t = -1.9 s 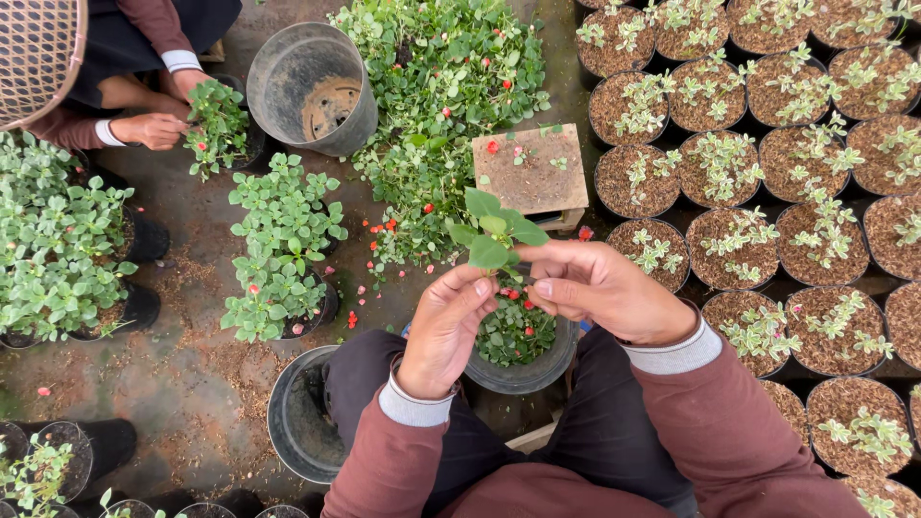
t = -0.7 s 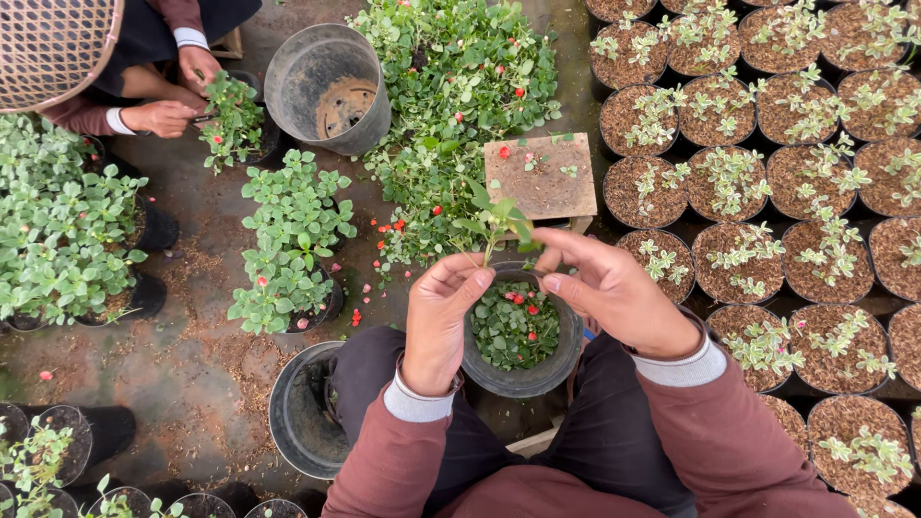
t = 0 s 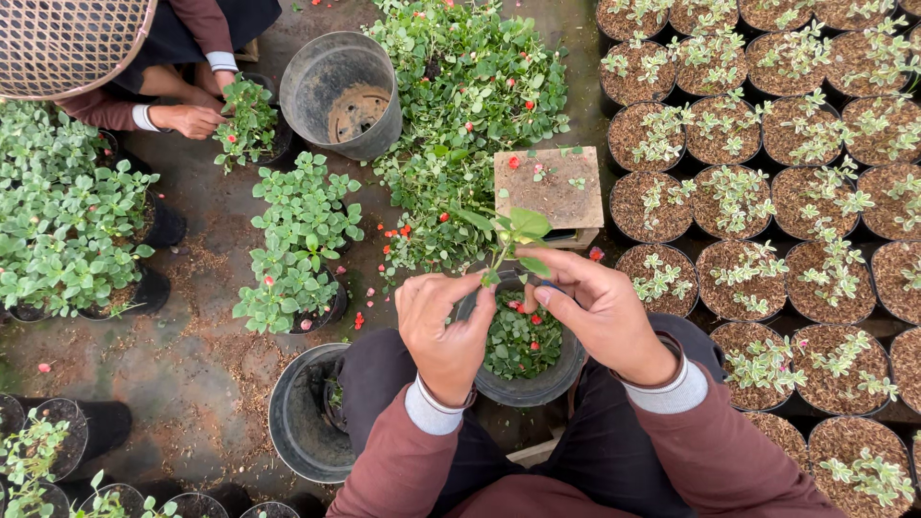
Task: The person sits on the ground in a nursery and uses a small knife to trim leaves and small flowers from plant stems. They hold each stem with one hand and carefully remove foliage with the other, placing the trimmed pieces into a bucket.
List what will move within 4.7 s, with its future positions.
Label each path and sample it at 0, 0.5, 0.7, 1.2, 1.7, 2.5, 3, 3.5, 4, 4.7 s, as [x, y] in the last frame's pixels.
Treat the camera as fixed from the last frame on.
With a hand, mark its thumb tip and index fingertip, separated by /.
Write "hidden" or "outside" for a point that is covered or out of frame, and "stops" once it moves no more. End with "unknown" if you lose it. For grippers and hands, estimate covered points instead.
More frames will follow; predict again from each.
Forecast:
leafy green stem cutting: [507, 242] [511, 242] [490, 231] [548, 278] [543, 285] [542, 284] [540, 296] [520, 294] [526, 314] [512, 298]
small blue-handled knife: hidden hidden hidden hidden hidden hidden [602, 335] [608, 341] [598, 330] [585, 316]
left hand: [489, 285]/[478, 278] [487, 287]/[482, 279] [479, 280]/[468, 273] [509, 315]/[512, 306] [503, 322]/[506, 313] [499, 311]/[496, 303] [497, 314]/[504, 306] [481, 312]/[478, 300] [501, 323]/[506, 312] [482, 314]/[476, 306]
right hand: [539, 297]/[522, 253] [541, 292]/[526, 254] [545, 302]/[521, 263] [580, 306]/[547, 283] [579, 300]/[554, 293] [574, 323]/[543, 263] [585, 309]/[549, 285] [599, 314]/[570, 271] [548, 320]/[537, 307] [556, 336]/[537, 283]

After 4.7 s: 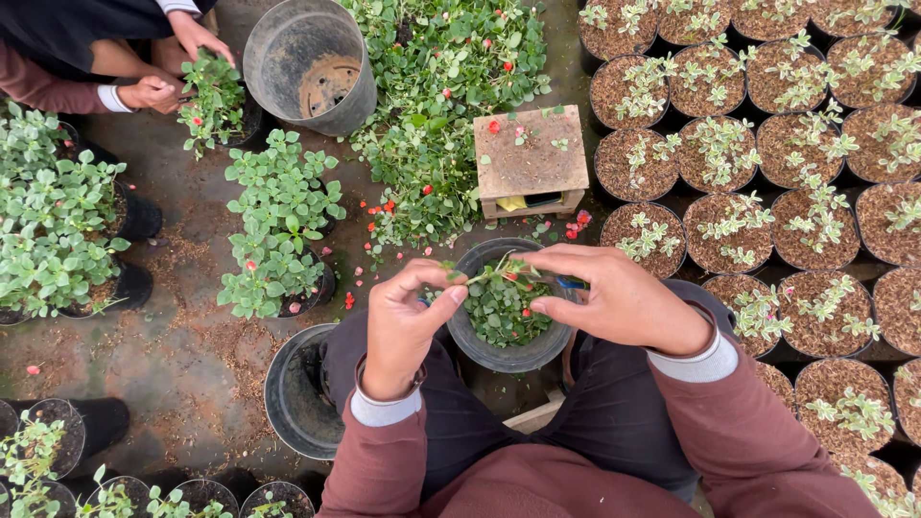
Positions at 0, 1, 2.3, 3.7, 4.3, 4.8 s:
leafy green stem cutting: [492, 273] [505, 279] [469, 254] [497, 262] [472, 253] [479, 261]
left hand: [463, 292]/[456, 284] [479, 297]/[476, 291] [459, 278]/[471, 287] [482, 280]/[485, 294] [459, 279]/[445, 275] [463, 283]/[448, 280]
right hand: [539, 309]/[517, 256] [548, 284]/[518, 262] [532, 273]/[507, 239] [536, 284]/[518, 248] [528, 276]/[505, 244] [532, 268]/[511, 240]

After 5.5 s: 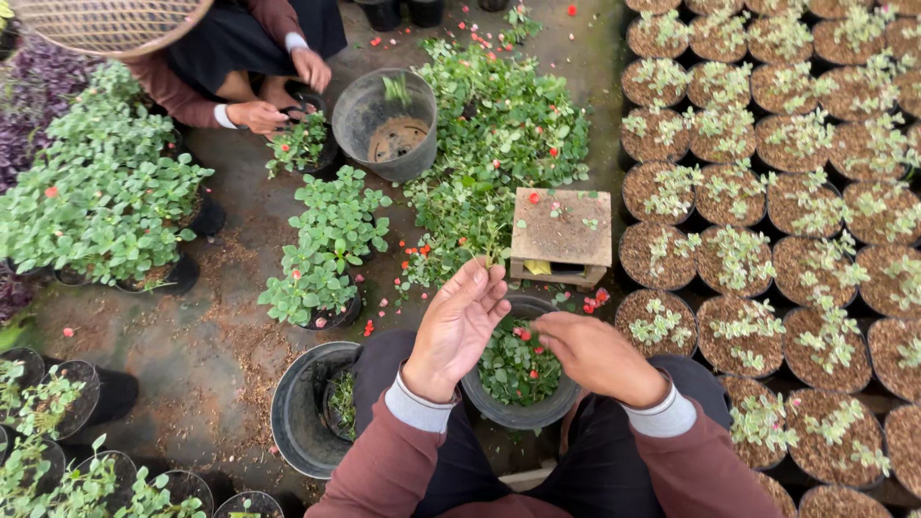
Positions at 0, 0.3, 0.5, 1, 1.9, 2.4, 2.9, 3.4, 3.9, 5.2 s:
leafy green stem cutting: [489, 255] [452, 267] [413, 281] [334, 357] [288, 459] [281, 464] [256, 464] hidden hidden hidden
small blue-handled knife: hidden [548, 331] [539, 333] [429, 330] hidden hidden hidden [542, 315] [581, 286] [586, 280]
left hand: [475, 276]/[484, 267] [444, 289]/[458, 279] [414, 305]/[422, 294] [340, 377]/[326, 368] [272, 494]/[251, 488] [263, 506]/[242, 498] [263, 478]/[254, 476] [347, 380]/[339, 379] [419, 262]/[417, 263] [406, 216]/[413, 217]
right hand: [549, 341]/[536, 326] [553, 339]/[544, 329] [544, 340]/[539, 333] [439, 348]/[422, 329] [326, 458]/[312, 444] [320, 455]/[308, 446] [369, 398]/[349, 366] [527, 326]/[540, 317] [558, 290]/[561, 282] [559, 279]/[556, 269]

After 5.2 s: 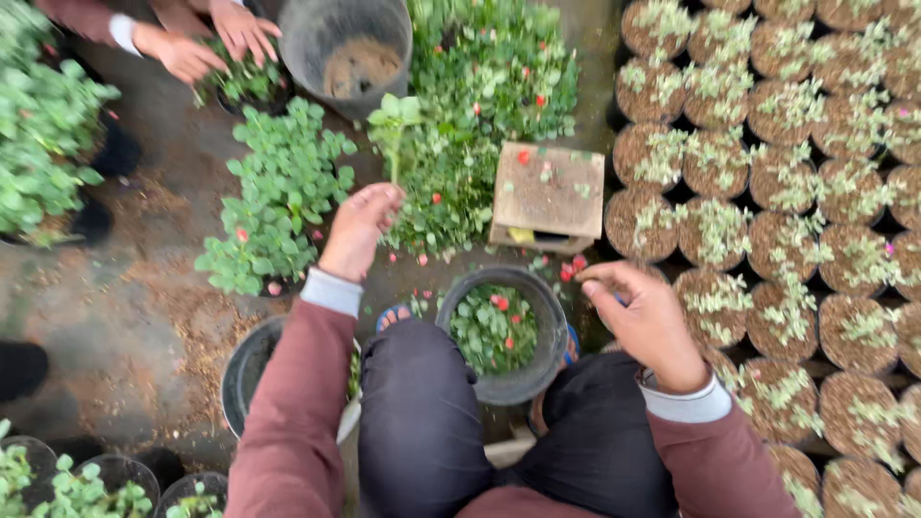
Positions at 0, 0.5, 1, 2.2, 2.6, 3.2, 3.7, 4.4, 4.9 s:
long leafy green stem cutting: [394, 137] [521, 208] [551, 232] [492, 309] [488, 295] [436, 245] [555, 253] [556, 249] [545, 249]
left hand: [390, 198]/[399, 199] [515, 282]/[522, 272] [537, 298]/[542, 288] [550, 314]/[542, 305] [550, 310]/[543, 291] [509, 282]/[506, 267] [544, 298]/[548, 284] [528, 284]/[532, 274] [518, 281]/[521, 275]
right hand: [584, 292]/[578, 278] [576, 319]/[560, 277] [573, 321]/[560, 288] [586, 332]/[558, 292] [591, 324]/[562, 294] [575, 359]/[570, 303] [564, 306]/[570, 281] [563, 293]/[564, 275] [577, 317]/[549, 285]

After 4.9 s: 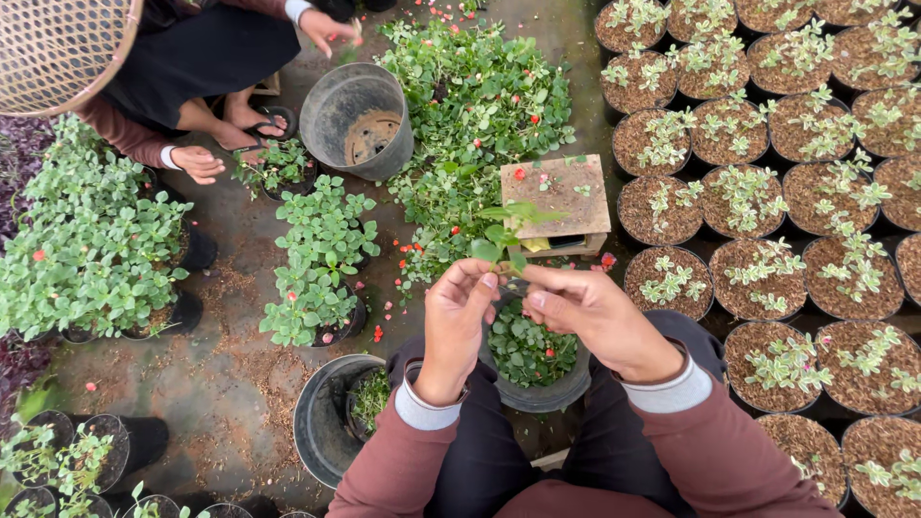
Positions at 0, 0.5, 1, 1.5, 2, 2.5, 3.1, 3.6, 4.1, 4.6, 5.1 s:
long leafy green stem cutting: [504, 242] [517, 243] [510, 229] [515, 226] [524, 222] [530, 229] [531, 229] [507, 219] [528, 238] [532, 248] [525, 252]
left hand: [490, 276]/[493, 270] [497, 279]/[499, 271] [492, 277]/[495, 270] [497, 282]/[493, 266] [499, 281]/[495, 268] [503, 285]/[494, 270] [502, 287]/[490, 272] [493, 282]/[498, 263] [508, 297]/[520, 287] [507, 304]/[519, 295] [495, 310]/[508, 301]
right hand: [536, 295]/[513, 273] [545, 282]/[518, 258] [557, 274]/[544, 251] [550, 276]/[537, 238] [554, 269]/[544, 276] [555, 274]/[542, 258] [569, 260]/[549, 233] [561, 301]/[545, 256] [568, 275]/[541, 241] [569, 275]/[544, 257] [559, 280]/[544, 282]

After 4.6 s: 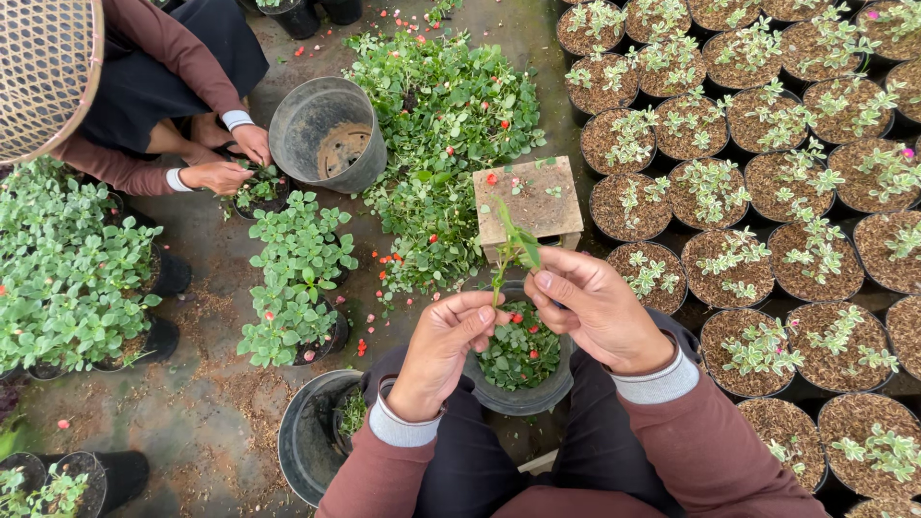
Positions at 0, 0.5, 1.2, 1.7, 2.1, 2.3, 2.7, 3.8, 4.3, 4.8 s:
long leafy green stem cutting: [508, 253] [501, 257] [501, 280] [517, 294] [517, 296] [520, 294] [496, 274] [506, 310] [478, 290] [471, 290]
left hand: [487, 310]/[500, 300] [476, 317]/[489, 307] [469, 332]/[476, 317] [474, 342]/[483, 329] [476, 347]/[486, 335] [471, 344]/[479, 332] [459, 326]/[453, 309] [449, 332]/[447, 322] [438, 324]/[434, 311] [441, 325]/[432, 313]
right hand: [544, 277]/[519, 261] [536, 283]/[521, 286] [528, 308]/[512, 298] [548, 303]/[515, 282] [553, 286]/[531, 274] [570, 271]/[549, 254] [550, 295]/[523, 245] [528, 311]/[522, 300] [541, 332]/[523, 282] [522, 310]/[502, 280]

